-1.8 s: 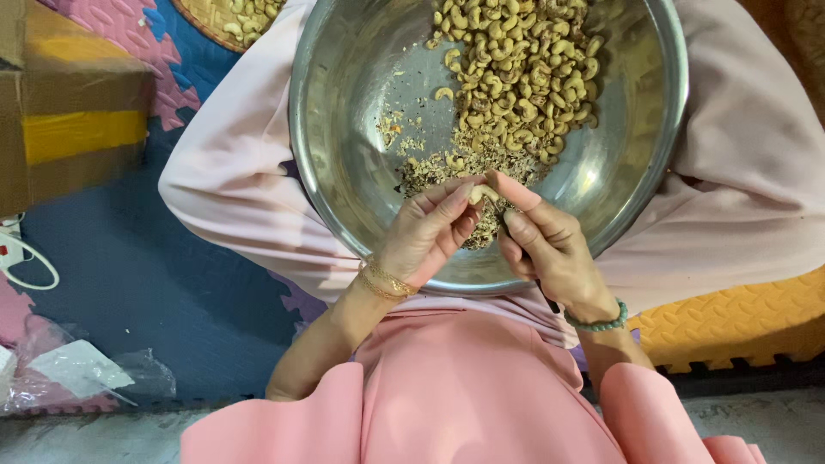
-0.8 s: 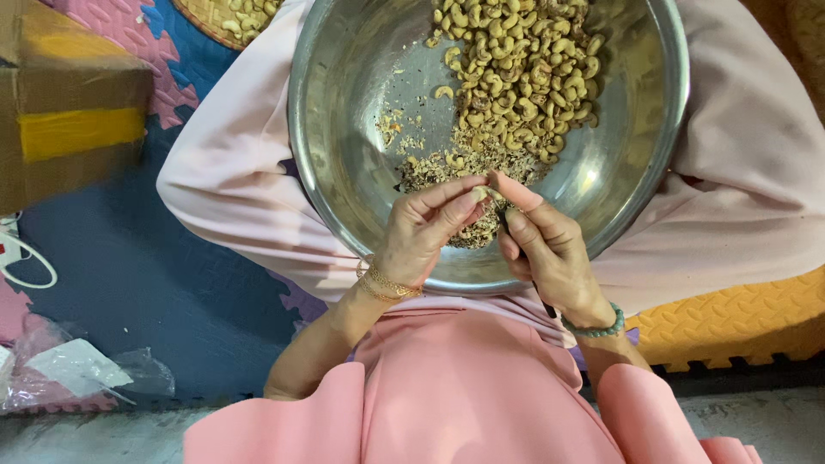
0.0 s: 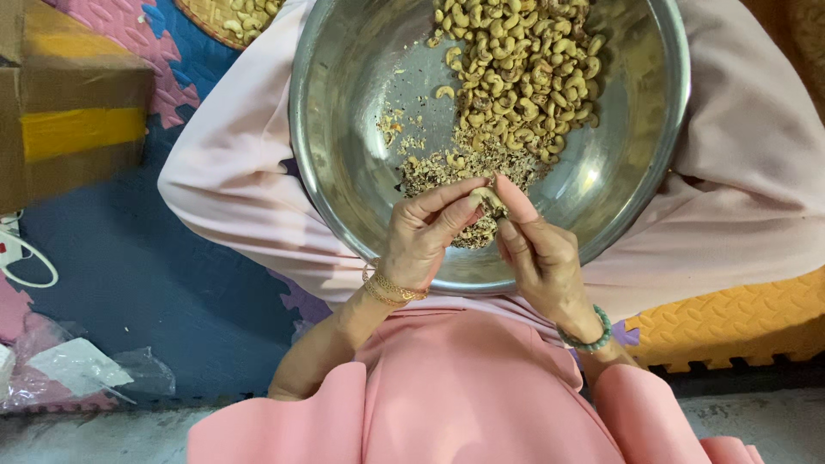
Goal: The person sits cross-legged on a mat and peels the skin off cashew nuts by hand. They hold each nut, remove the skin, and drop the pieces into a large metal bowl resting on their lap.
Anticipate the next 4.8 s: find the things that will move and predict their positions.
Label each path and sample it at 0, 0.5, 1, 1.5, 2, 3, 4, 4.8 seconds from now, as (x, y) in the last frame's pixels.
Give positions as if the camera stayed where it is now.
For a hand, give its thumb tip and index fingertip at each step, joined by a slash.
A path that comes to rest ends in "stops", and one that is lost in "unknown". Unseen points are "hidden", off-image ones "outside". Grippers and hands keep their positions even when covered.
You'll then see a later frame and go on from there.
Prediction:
pale cashew nut: (485, 195) (482, 194) (482, 188) (472, 186) (467, 193) (466, 201) (472, 202) (471, 192)
left hand: (474, 202)/(477, 177) (472, 203)/(473, 178) (469, 195)/(477, 173) (464, 199)/(463, 174) (459, 204)/(456, 182) (456, 197)/(462, 180) (464, 195)/(470, 183) (461, 190)/(472, 180)
right hand: (506, 226)/(503, 183) (497, 222)/(498, 178) (514, 217)/(505, 170) (499, 225)/(498, 185) (496, 226)/(495, 182) (504, 237)/(490, 196) (505, 233)/(487, 196) (503, 219)/(484, 187)

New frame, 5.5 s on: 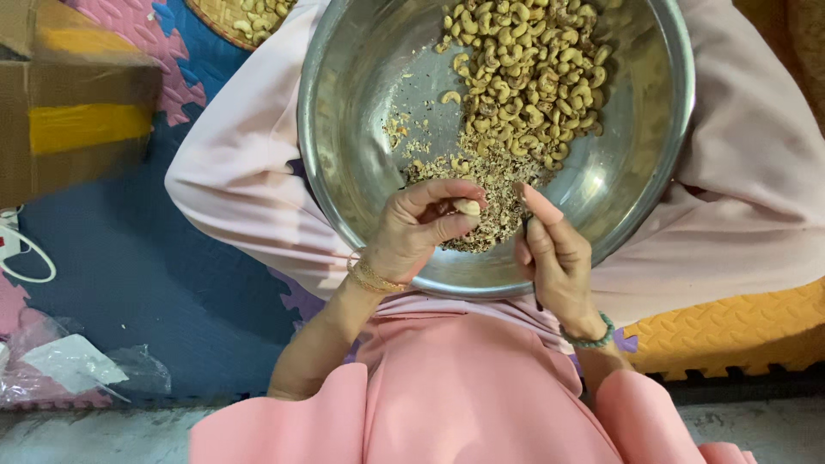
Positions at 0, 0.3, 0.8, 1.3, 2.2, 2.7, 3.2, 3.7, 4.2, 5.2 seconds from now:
cashew nut with skin patches: (451, 95) (451, 95) (451, 95) (477, 144) (505, 178) (509, 182) (506, 190) stops
small dark peeling knife: (525, 224) (521, 219) (519, 216) (522, 208) (514, 216) (522, 220) (512, 223) (512, 223) (515, 223) (511, 217)
left hand: (473, 219)/(472, 187) (385, 105)/(380, 84) (450, 91)/(453, 79) (470, 148)/(482, 127) (492, 195)/(508, 162) (490, 195)/(505, 165) (487, 197)/(499, 170) (488, 203)/(501, 173) stops
right hand: (536, 225)/(525, 190) (525, 219)/(514, 199) (512, 221)/(506, 200) (521, 215)/(516, 176) (519, 225)/(509, 192) (530, 229)/(526, 188) (518, 231)/(509, 203) (519, 231)/(510, 198) (522, 232)/(513, 195) (519, 224)/(513, 192)

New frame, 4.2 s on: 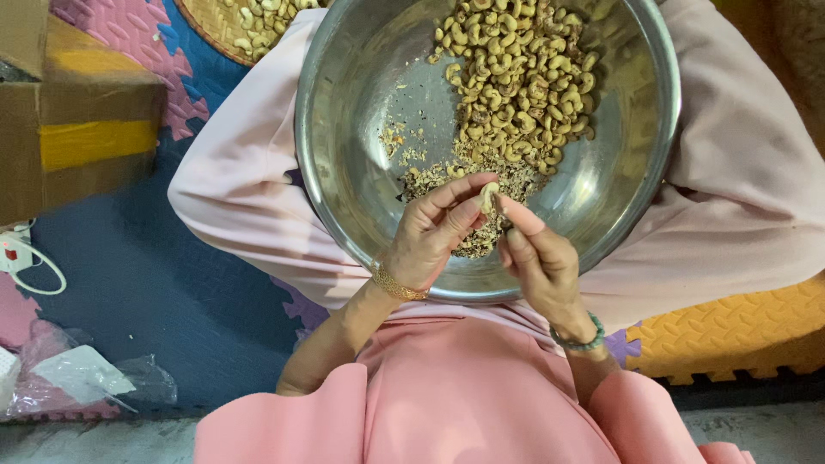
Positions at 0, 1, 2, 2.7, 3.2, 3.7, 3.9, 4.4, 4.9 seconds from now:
small dark peeling knife: (507, 226) (502, 220) (499, 221) (498, 224) (498, 217) (524, 225) (502, 226) (493, 223) (496, 223)
left hand: (478, 205)/(490, 174) (482, 206)/(490, 175) (475, 206)/(485, 181) (475, 211)/(482, 184) (473, 206)/(481, 183) (467, 201)/(476, 174) (466, 203)/(475, 177) stops
right hand: (513, 234)/(503, 198) (510, 226)/(503, 195) (506, 227)/(493, 196) (504, 219)/(490, 193) (504, 217)/(491, 192) (524, 228)/(517, 191) (507, 235)/(498, 202) (497, 230)/(487, 197) (500, 228)/(489, 201)

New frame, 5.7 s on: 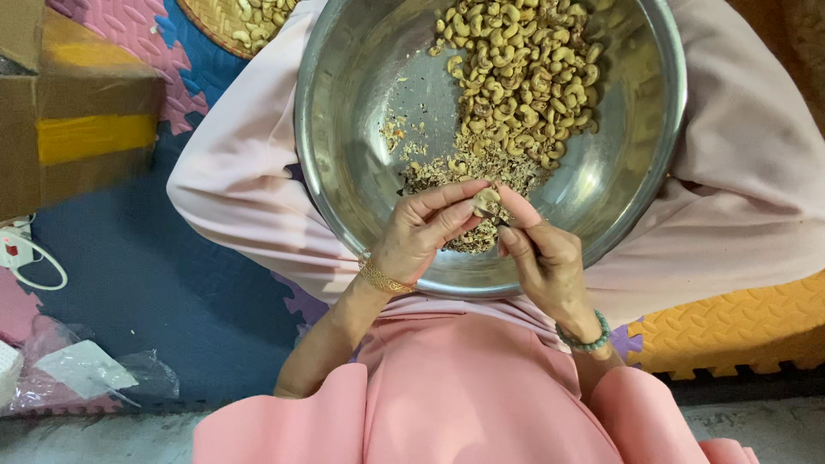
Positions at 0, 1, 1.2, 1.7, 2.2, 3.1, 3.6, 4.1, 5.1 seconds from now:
right hand: (507, 230)/(504, 191) (505, 225)/(500, 188) (506, 223)/(501, 185) (507, 226)/(511, 180) (510, 224)/(490, 200) (507, 234)/(497, 202) (505, 234)/(494, 205) (505, 236)/(493, 208) (522, 221)/(501, 195)

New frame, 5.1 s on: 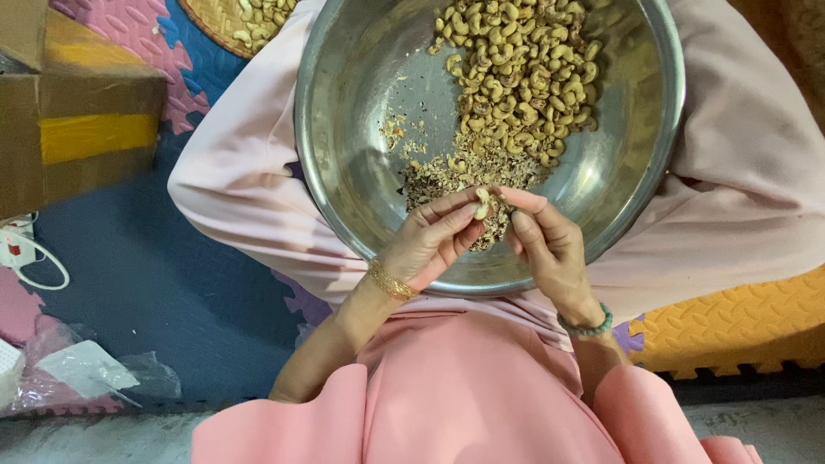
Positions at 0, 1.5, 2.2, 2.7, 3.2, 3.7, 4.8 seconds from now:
left hand: (473, 212)/(480, 189) (479, 219)/(490, 191) (471, 201)/(481, 174) (476, 203)/(484, 172) (475, 207)/(483, 175) (478, 210)/(491, 183) (480, 211)/(494, 186)

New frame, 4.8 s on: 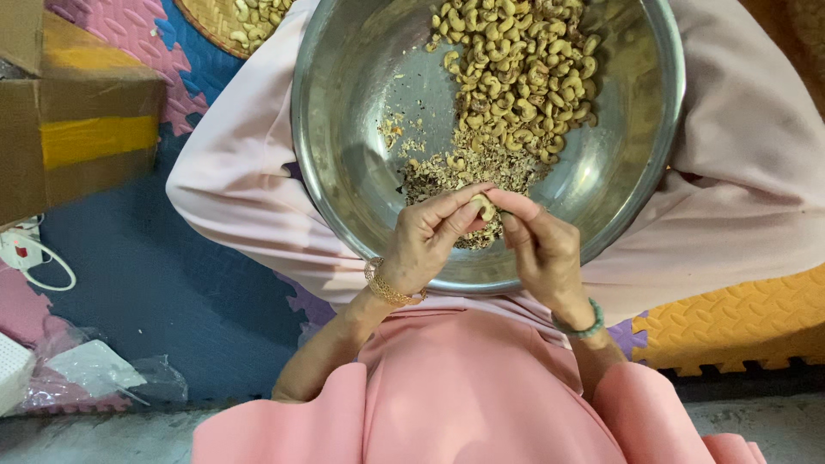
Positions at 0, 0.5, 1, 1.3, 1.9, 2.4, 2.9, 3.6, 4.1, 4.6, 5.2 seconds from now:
cashew nut with skin patches: (483, 204) (482, 187) (479, 189) (476, 191) (475, 188) (478, 193) (484, 192) (492, 202) (489, 207) (487, 207) (298, 9)
small dark peeling knife: (501, 215) (504, 213) (501, 212) (498, 211) (500, 214) (508, 205) (510, 217) (508, 221) (507, 225) (513, 214) (533, 203)
left hand: (476, 210)/(491, 184) (473, 197)/(489, 165) (476, 197)/(484, 168) (475, 199)/(482, 172) (469, 199)/(478, 168) (465, 202)/(474, 174) (472, 200)/(478, 177) (490, 223)/(489, 183) (485, 227)/(483, 192) (482, 223)/(489, 194) (307, 13)/(300, 41)
right hand: (507, 217)/(493, 189) (510, 219)/(501, 187) (508, 218)/(499, 188) (503, 214)/(495, 184) (502, 216)/(491, 180) (516, 208)/(503, 176) (513, 224)/(502, 190) (511, 223)/(506, 188) (508, 228)/(496, 195) (521, 217)/(507, 190) (540, 206)/(525, 181)

